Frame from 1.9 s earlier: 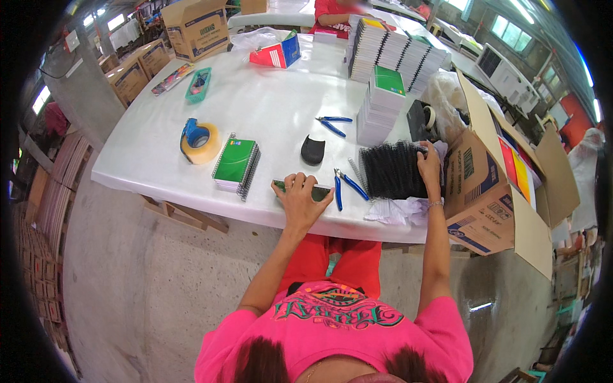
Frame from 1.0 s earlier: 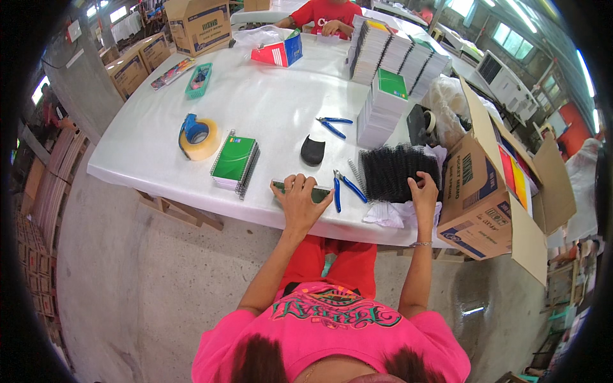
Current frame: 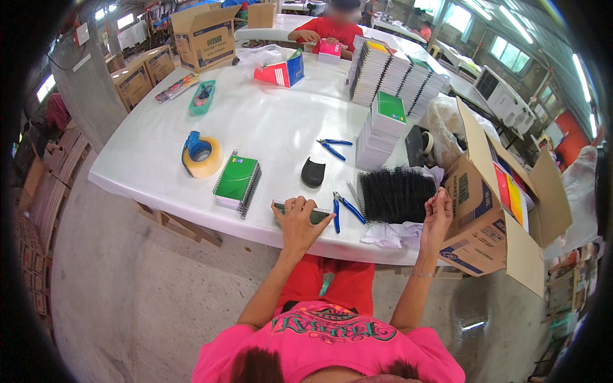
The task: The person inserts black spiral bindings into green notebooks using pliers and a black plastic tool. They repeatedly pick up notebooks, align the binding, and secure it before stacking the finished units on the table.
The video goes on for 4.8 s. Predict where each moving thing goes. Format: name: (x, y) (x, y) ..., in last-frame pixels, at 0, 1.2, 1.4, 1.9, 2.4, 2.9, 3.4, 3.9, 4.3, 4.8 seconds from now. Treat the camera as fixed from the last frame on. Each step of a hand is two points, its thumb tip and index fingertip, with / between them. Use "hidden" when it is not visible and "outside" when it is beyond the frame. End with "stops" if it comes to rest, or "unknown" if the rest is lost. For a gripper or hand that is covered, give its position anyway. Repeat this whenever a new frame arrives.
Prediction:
black spiral binding coil: (438, 191) (355, 230) (356, 230) (355, 226) (353, 224) (351, 222) stops
left hand: (331, 215)/(313, 210) (327, 230)/(321, 221) (328, 228)/(323, 218) (328, 225)/(326, 211) (320, 223)/(321, 208) (307, 218)/(292, 207) (307, 217)/(291, 206) (307, 217)/(291, 204) (311, 219)/(293, 204) (313, 218)/(294, 203)
right hand: (441, 194)/(436, 191) (336, 229)/(332, 220) (335, 231)/(332, 221) (334, 221)/(337, 216) (329, 218)/(334, 215) (325, 217)/(328, 212) (328, 219)/(329, 210) stops

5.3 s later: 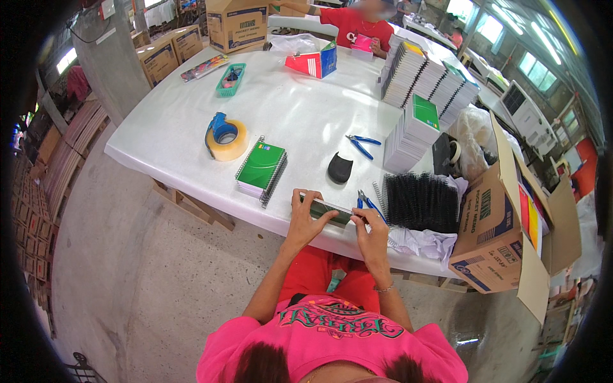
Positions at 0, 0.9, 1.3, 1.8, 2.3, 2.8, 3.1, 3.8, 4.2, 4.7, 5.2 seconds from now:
black spiral binding coil: (370, 222) (372, 229) (371, 229) (371, 227) (370, 225) (362, 219) (364, 221) (357, 215) (356, 218) (343, 212) (345, 213)
black curved plastic tool: (340, 168) (340, 168) (340, 168) (340, 168) (340, 168) (340, 168) (340, 168) (345, 171) (355, 203) (352, 191) (335, 196)
left hand: (336, 214)/(320, 198) (337, 217)/(323, 199) (342, 219)/(324, 200) (340, 218)/(323, 201) (340, 218)/(322, 197) (340, 215)/(306, 182) (339, 215)/(314, 185) (321, 202)/(304, 178) (321, 202)/(304, 179) (319, 200)/(308, 181) (317, 201)/(310, 179)
right hand: (354, 220)/(355, 211) (354, 220)/(359, 215) (353, 220)/(357, 215) (351, 217)/(356, 213) (351, 217)/(354, 213) (349, 216)/(354, 211) (353, 214)/(355, 214) (338, 185)/(348, 174) (365, 198)/(357, 196) (351, 203)/(352, 202) (344, 197)/(344, 198)

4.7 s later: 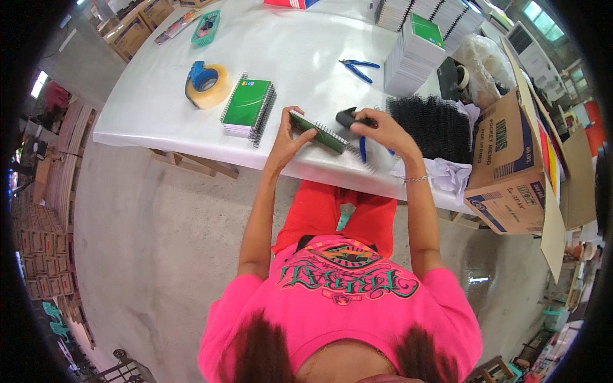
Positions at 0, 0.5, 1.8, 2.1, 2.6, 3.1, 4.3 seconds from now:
black spiral binding coil: (345, 144) (346, 144) (327, 135) (328, 132) (330, 115) stops
black curved plastic tool: (351, 119) (333, 126) (328, 125) (323, 118) (316, 104) stops
blue-handled pliers: (370, 146) (370, 146) (370, 146) (370, 146) (370, 146) (380, 141) (388, 161)
left hand: (316, 133)/(301, 113) (314, 134)/(304, 112) (312, 129)/(307, 108) (312, 128)/(307, 106) (307, 125)/(298, 113) (301, 128)/(299, 125) (307, 130)/(300, 127)
right hand: (352, 132)/(353, 132) (342, 126)/(344, 128) (339, 119)/(337, 124) (333, 116)/(330, 122) (361, 118)/(363, 106) (354, 150)/(366, 128) (373, 151)/(352, 139)

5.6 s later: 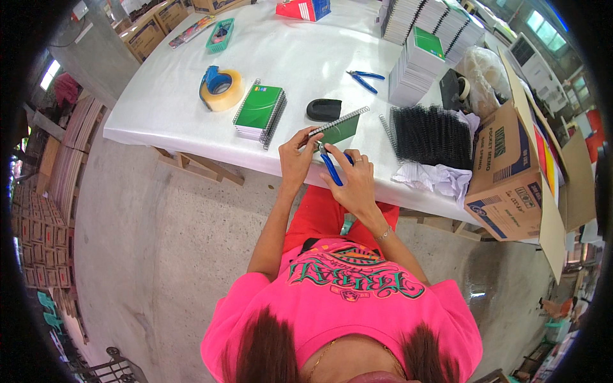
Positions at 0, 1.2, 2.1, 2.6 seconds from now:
green notebook: (335, 130) (335, 129) (275, 92) (258, 104)
black spiral binding coil: (339, 121) (338, 121) (265, 73) (242, 94)
blue-handled pliers: (331, 161) (324, 158) (364, 136) (366, 140)
left hand: (317, 137)/(317, 128) (313, 139)/(315, 129) (251, 97)/(248, 94) (239, 105)/(234, 107)
right hand: (324, 176)/(330, 145) (320, 169)/(325, 142) (352, 146)/(366, 126) (355, 148)/(365, 134)

